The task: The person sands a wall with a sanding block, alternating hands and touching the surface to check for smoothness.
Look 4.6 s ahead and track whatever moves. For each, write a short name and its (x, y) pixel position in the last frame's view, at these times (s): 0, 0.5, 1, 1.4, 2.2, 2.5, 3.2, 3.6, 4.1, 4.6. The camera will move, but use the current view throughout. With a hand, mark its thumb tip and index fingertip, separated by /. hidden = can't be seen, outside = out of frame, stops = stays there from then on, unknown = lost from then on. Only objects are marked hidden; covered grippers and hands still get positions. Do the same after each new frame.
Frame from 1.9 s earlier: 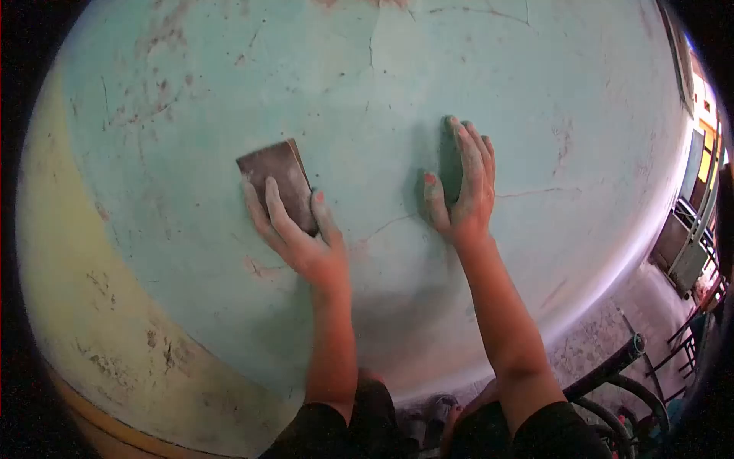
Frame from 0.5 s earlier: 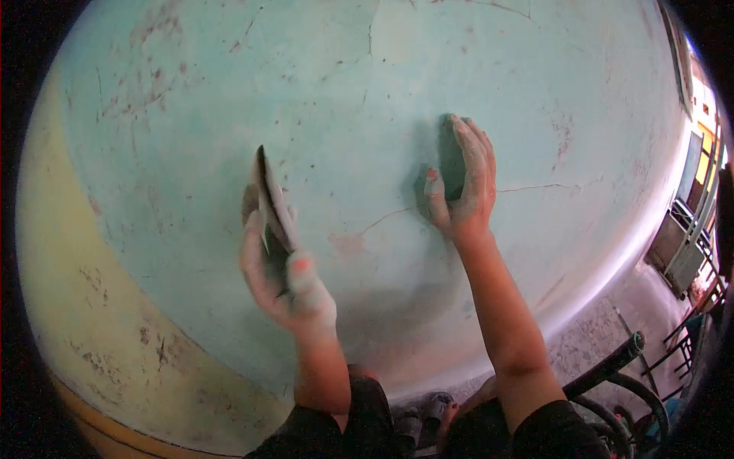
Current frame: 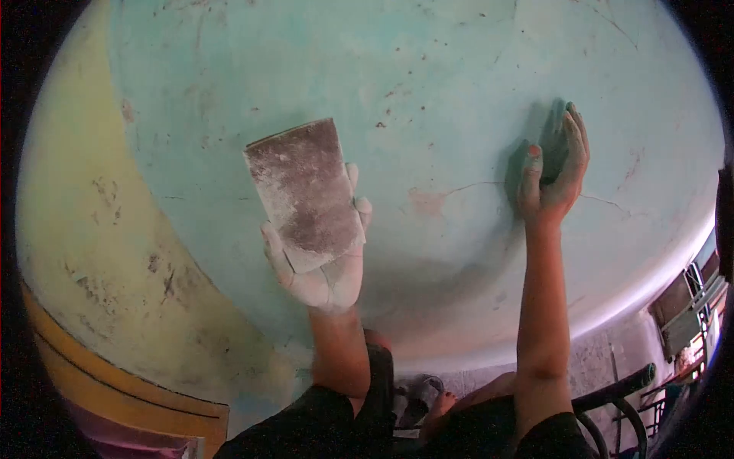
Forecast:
folded brown sandpaper block: (305, 195) (332, 172) (387, 175) (392, 173) (387, 149) (385, 102) (410, 17) outside (473, 175) (508, 132)
left hand: (248, 233)/(277, 167) (370, 191)/(337, 172) (418, 207)/(393, 189) (415, 201)/(399, 181) (420, 169)/(402, 149) (424, 130)/(409, 102) (430, 48)/(418, 9) (397, 17)/outside (474, 243)/(414, 157) (522, 205)/(428, 110)
right hand: (541, 143)/(567, 113) (541, 149)/(568, 116) (532, 145)/(553, 117) (531, 145)/(553, 118) (523, 151)/(528, 125) (522, 155)/(532, 129) (530, 156)/(562, 127) (531, 158)/(576, 130) (613, 153)/(635, 118) (600, 222)/(616, 110)

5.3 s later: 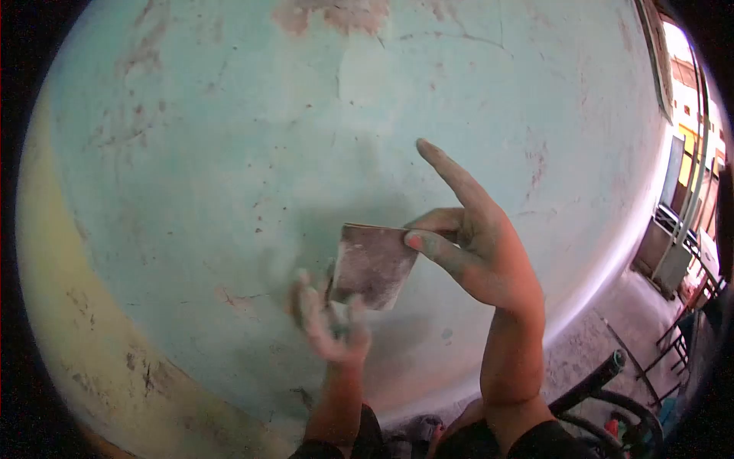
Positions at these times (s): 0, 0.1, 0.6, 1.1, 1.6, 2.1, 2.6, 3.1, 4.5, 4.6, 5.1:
folded brown sandpaper block: (373, 265) (359, 265) (292, 257) (408, 170) (408, 168) (426, 116) (410, 153) (426, 152) (427, 127) (429, 124) (377, 178)
left hand: (358, 299)/(307, 288) (333, 304)/(291, 290) (299, 305)/(250, 303) (332, 283)/(304, 264) (350, 272)/(305, 240) (353, 273)/(307, 240) (351, 277)/(314, 244) (351, 273)/(317, 241) (349, 274)/(313, 242) stops
right hand: (415, 242)/(425, 150) (399, 244)/(411, 149) (292, 309)/(302, 208) (401, 206)/(419, 156) (401, 199)/(425, 161) (404, 155)/(422, 109) (402, 183)/(426, 139) (410, 178)/(439, 138) (414, 155)/(441, 107) (413, 158)/(440, 110) (373, 211)/(386, 168)

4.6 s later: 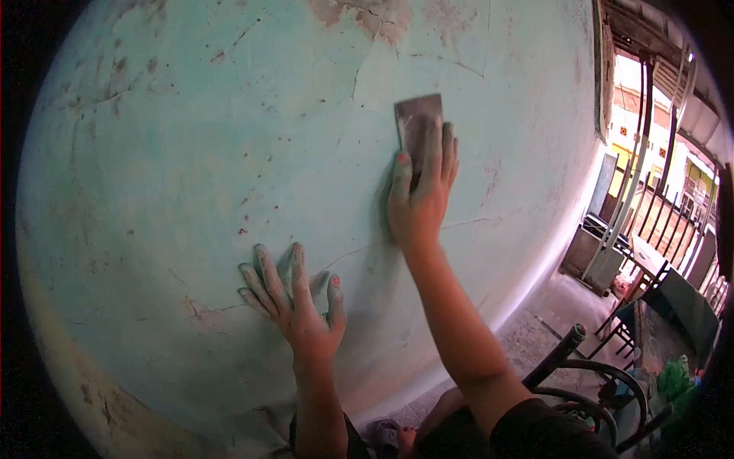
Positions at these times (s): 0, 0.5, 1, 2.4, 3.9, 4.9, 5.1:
folded brown sandpaper block: (420, 137) (367, 182) (378, 185) (402, 198) (402, 158) (386, 184) (433, 168)
left hand: (330, 281)/(295, 249) (329, 283)/(297, 249) (315, 286)/(303, 249) (267, 286)/(222, 264) (307, 286)/(234, 254) (295, 277)/(239, 253) unknown
right hand: (399, 166)/(432, 125) (356, 215)/(381, 173) (372, 215)/(403, 177) (389, 221)/(418, 188) (387, 187)/(424, 146) (379, 221)/(406, 176) (416, 186)/(457, 158)

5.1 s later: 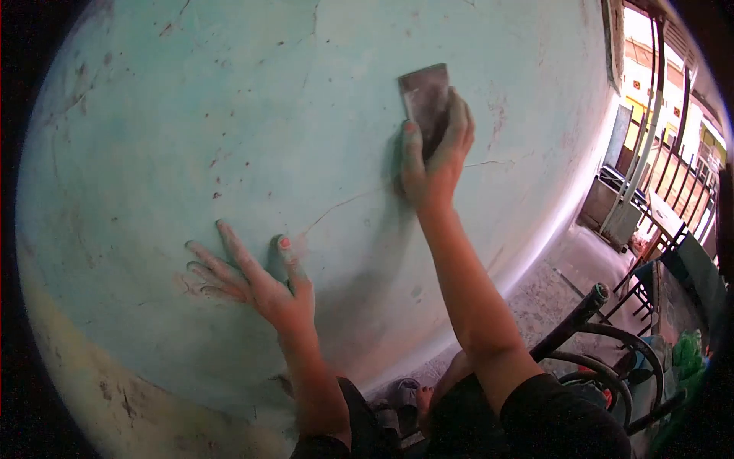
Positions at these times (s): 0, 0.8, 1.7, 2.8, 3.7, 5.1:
folded brown sandpaper block: (428, 107) (418, 178) (418, 207) (434, 180) (460, 205) (375, 210)
right hand: (411, 129)/(453, 94) (402, 204)/(422, 170) (402, 223)/(429, 194) (420, 203)/(442, 172) (487, 200)/(471, 177) (358, 233)/(398, 192)

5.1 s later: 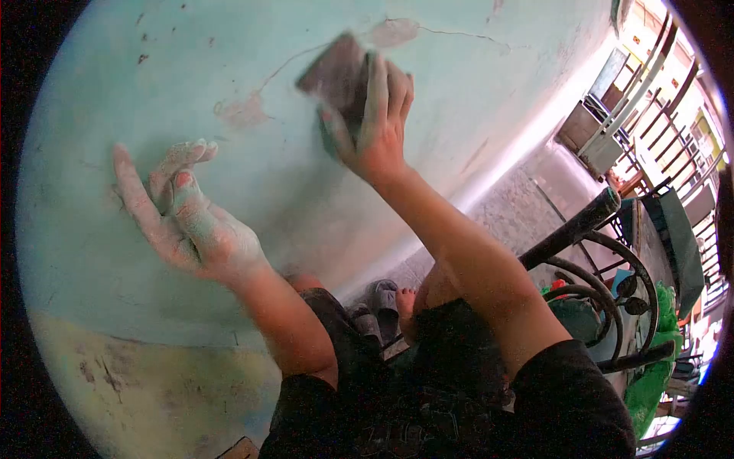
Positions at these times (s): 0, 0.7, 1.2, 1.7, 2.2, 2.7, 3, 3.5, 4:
folded brown sandpaper block: (341, 80) (325, 95) (327, 81) (350, 105) (407, 115) (368, 149) (342, 134) (333, 147) (331, 190)
left hand: (180, 173)/(132, 139) (173, 159)/(120, 138) (195, 148)/(146, 132) (228, 153)/(189, 128) (332, 134)/(330, 118) (326, 148)/(315, 153) (294, 145)/(289, 166) (287, 147)/(279, 179) (297, 149)/(297, 159)
right hand: (319, 112)/(372, 56) (317, 122)/(354, 63) (324, 114)/(355, 53) (337, 142)/(379, 73) (458, 96)/(385, 84) (403, 108)/(335, 130) (430, 96)/(404, 93) (367, 137)/(356, 104) (393, 175)/(350, 162)

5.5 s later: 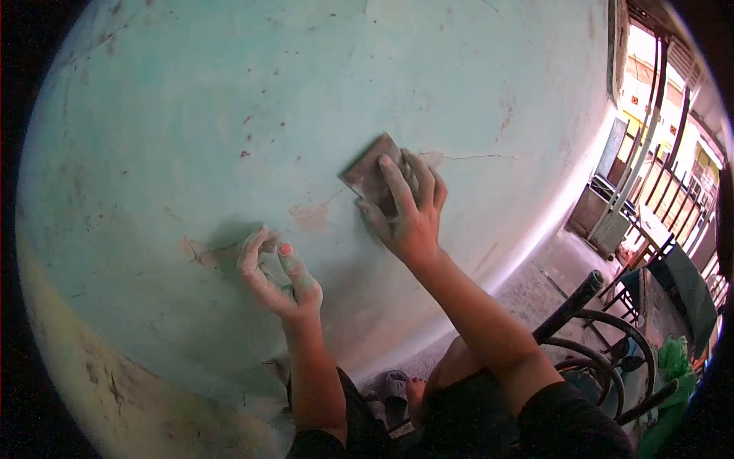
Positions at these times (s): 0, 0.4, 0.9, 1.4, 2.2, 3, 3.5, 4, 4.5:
folded brown sandpaper block: (380, 176) (398, 139) (453, 110) (467, 144) (464, 152) (447, 71) (370, 84) (352, 105) (381, 98)
left hand: (284, 247)/(256, 230) (285, 250)/(263, 234) (297, 245)/(263, 238) (295, 249)/(259, 233) (317, 239)/(268, 206) (333, 235)/(285, 191) (332, 239)/(281, 197) unknown
right hand: (362, 203)/(383, 160) (382, 167)/(411, 127) (431, 130)/(474, 104) (454, 158)/(493, 141) (451, 166)/(477, 142) (426, 79)/(458, 53) (356, 112)/(402, 69) (344, 139)/(380, 91) (371, 124)/(417, 82)

